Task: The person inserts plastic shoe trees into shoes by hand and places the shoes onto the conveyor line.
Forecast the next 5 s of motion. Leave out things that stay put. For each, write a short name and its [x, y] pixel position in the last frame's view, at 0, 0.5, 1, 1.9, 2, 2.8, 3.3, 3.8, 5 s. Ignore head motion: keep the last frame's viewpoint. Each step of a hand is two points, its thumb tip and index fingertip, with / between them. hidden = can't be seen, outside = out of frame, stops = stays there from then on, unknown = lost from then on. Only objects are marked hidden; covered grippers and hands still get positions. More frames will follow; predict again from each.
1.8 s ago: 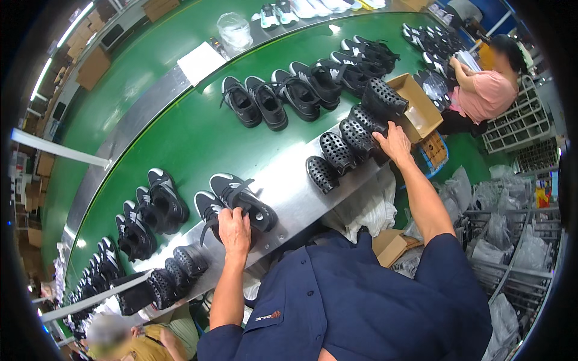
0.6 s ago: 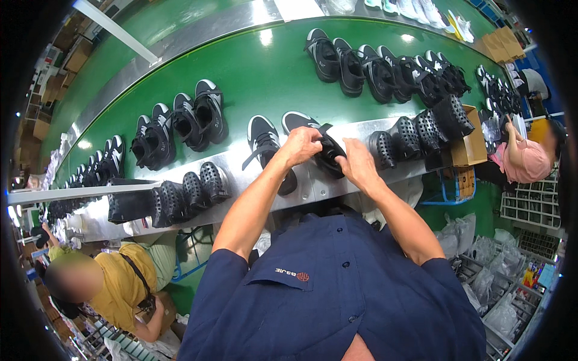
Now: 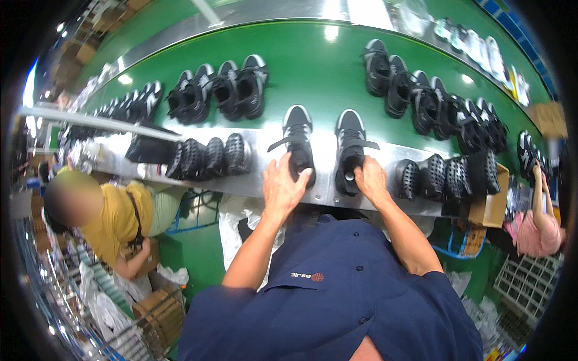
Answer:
black and grey sneaker: [299, 144] [321, 147] [321, 147] [321, 147] [321, 147] [321, 148] [317, 149] [314, 144] [305, 172]
black perforated plastic shoe tree: [177, 160] [177, 160] [178, 162] [307, 193] [308, 197] [335, 177] hidden hidden hidden
left hand: [305, 171]/[287, 156] [226, 167]/[220, 162] [178, 177]/[167, 175] [311, 175]/[315, 156] [303, 165]/[304, 155] [328, 157]/[327, 153] [321, 147]/[321, 146] [302, 160]/[300, 155] [283, 195]/[276, 177]
right hand: [358, 169]/[365, 163] [375, 184]/[382, 177] [342, 184]/[346, 178] [311, 201]/[308, 205] [318, 201]/[337, 192] [346, 189]/[362, 189] [323, 159]/[325, 160] [325, 159]/[333, 151] [295, 201]/[298, 204]

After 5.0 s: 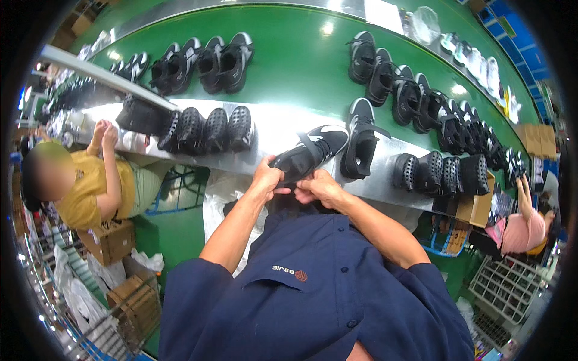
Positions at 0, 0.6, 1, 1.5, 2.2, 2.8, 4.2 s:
black and grey sneaker: [309, 155] [297, 175] [302, 181] [298, 184] [297, 137] stops
black and grey sneaker: [359, 138] [359, 138] [359, 138] [359, 138] [359, 138] [359, 135] [348, 144]
left hand: [283, 176]/[275, 158] [259, 182]/[271, 148] [262, 181]/[282, 148] [257, 182]/[273, 149] [284, 152]/[281, 144] [351, 162]/[343, 156] [333, 148]/[331, 154]
right hand: [297, 183]/[299, 187] [314, 177]/[317, 176] [307, 171]/[308, 174] [290, 174]/[297, 169] [297, 149]/[302, 145] [346, 162]/[351, 166] [351, 155]/[351, 159]

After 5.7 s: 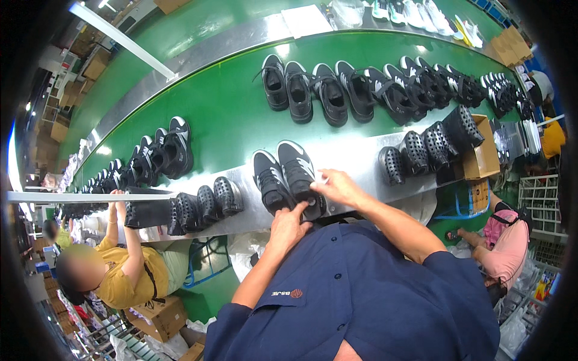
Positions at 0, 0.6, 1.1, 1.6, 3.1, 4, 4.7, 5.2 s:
black and grey sneaker: [272, 183] [216, 124] [193, 132] stops
black and grey sneaker: [301, 179] [242, 124] [215, 126] stops
black and grey sneaker: [275, 82] [275, 82] [275, 82] [273, 104] [283, 173] stops
black and grey sneaker: [299, 92] [299, 92] [299, 92] [298, 99] [342, 171] [342, 163] [341, 162] [337, 161]
black and grey sneaker: [330, 94] [330, 94] [339, 87] [318, 73] stops
black and grey sneaker: [356, 91] [354, 86] [361, 82] [345, 85] stops
black perforated plastic shoe tree: hidden hidden hidden hidden [449, 141] [450, 142] [360, 190] [351, 171]
left hand: [302, 224]/[304, 205] [236, 153]/[235, 143] [285, 125]/[284, 101] [288, 130]/[292, 119] [337, 151]/[329, 151] [335, 167]/[336, 162] [348, 167]/[350, 164] [348, 163]/[351, 155]
right hand: [316, 186]/[318, 175] [360, 123]/[349, 99] [358, 108]/[366, 102] [303, 141]/[306, 129] [345, 195]/[353, 186] [448, 157]/[460, 159] [367, 189]/[383, 205] [357, 178]/[367, 165]

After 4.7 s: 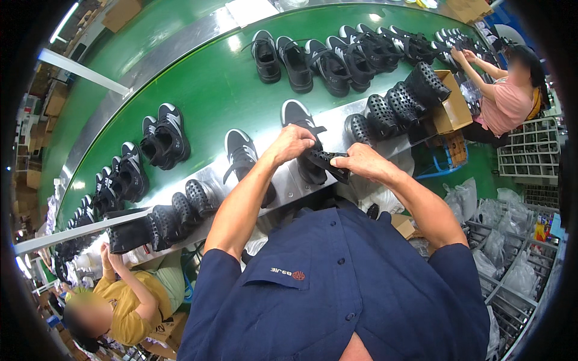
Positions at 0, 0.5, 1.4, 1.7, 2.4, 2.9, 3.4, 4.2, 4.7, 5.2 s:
black and grey sneaker: [247, 164] [247, 164] [249, 161] [258, 154] [258, 154] [258, 154] [266, 148] [260, 157] [256, 163] [255, 167]
black and grey sneaker: [303, 140] [299, 140] [297, 144] [295, 143] [295, 143] [295, 143] [295, 143] [295, 143] [295, 143] [283, 154]
black perforated plastic shoe tree: [328, 163] [316, 147] hidden hidden hidden hidden hidden hidden hidden hidden
black perforated plastic shoe tree: hidden hidden [156, 232] [156, 232] [147, 242] [288, 194] [294, 191] hidden hidden hidden
left hand: [312, 143]/[313, 140] [311, 140]/[312, 131] [270, 184]/[249, 175] [242, 197]/[234, 193] [166, 256]/[156, 261] [273, 162]/[275, 153] [266, 170]/[263, 162] [268, 154]/[269, 151] [261, 166]/[253, 161] [301, 203]/[294, 185]
right hand: [335, 162]/[356, 174] [324, 152]/[331, 138] [311, 150]/[318, 144] [328, 156]/[342, 151] [280, 175]/[284, 170] [281, 192]/[277, 187] [311, 202]/[324, 188] [281, 174]/[282, 157] [282, 171]/[281, 163] [304, 170]/[302, 159]

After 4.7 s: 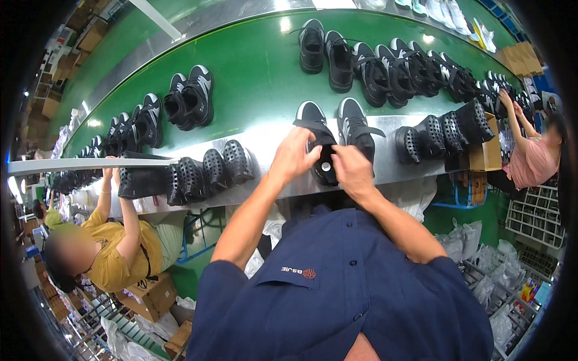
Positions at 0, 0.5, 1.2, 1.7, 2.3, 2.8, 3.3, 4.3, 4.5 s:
black and grey sneaker: [316, 142] [308, 146] [224, 90] [212, 98] stops
black and grey sneaker: [356, 135] [336, 142] [251, 90] [239, 92] stops
black and grey sneaker: [312, 46] [312, 46] [312, 46] [303, 37] [309, 133] [308, 144] [303, 141] stops
black and grey sneaker: [340, 61] [340, 61] [340, 61] [330, 55] [334, 130] [334, 130] [338, 134] [354, 125] [354, 126]
black and grey sneaker: [370, 75] [370, 75] [366, 71] [354, 67] stops
black and grey sneaker: [393, 76] [393, 76] [391, 69] [381, 75] stops
black perforated plastic shoe tree: hidden hidden hidden hidden [463, 125] [454, 131] [396, 162] hidden hidden
left hand: [317, 146]/[310, 139] [340, 194]/[338, 175] [240, 122]/[237, 110] [307, 73]/[315, 63] [333, 144]/[323, 124] [326, 134]/[322, 117] [337, 127]/[330, 123] [354, 136]/[346, 115] [356, 134]/[354, 127]
right hand: [336, 157]/[337, 150] [352, 163]/[352, 152] [376, 92]/[385, 89] [326, 90]/[333, 82] [372, 164]/[375, 157] [451, 143]/[461, 146] [402, 178]/[413, 181] [363, 137]/[370, 131] [364, 146]/[369, 149]

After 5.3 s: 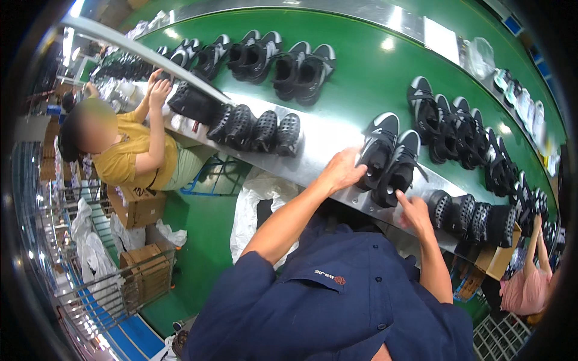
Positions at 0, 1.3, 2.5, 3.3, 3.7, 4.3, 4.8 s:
black and grey sneaker: [377, 150] [386, 143] [365, 139] [373, 144] [367, 143] [329, 186] [334, 199]
black perforated plastic shoe tree: [220, 124] [366, 203] hidden hidden hidden hidden hidden
left hand: [359, 167]/[360, 144] [380, 171]/[383, 166] [369, 152]/[370, 148] [360, 149]/[369, 138] [360, 157]/[365, 150] [297, 189]/[310, 159] [299, 190]/[325, 164]
right hand: [399, 192]/[403, 212] [372, 201]/[378, 194] [359, 174]/[369, 165] [366, 166]/[378, 168] [359, 169]/[369, 173] [351, 193]/[351, 179] [339, 193]/[340, 193]

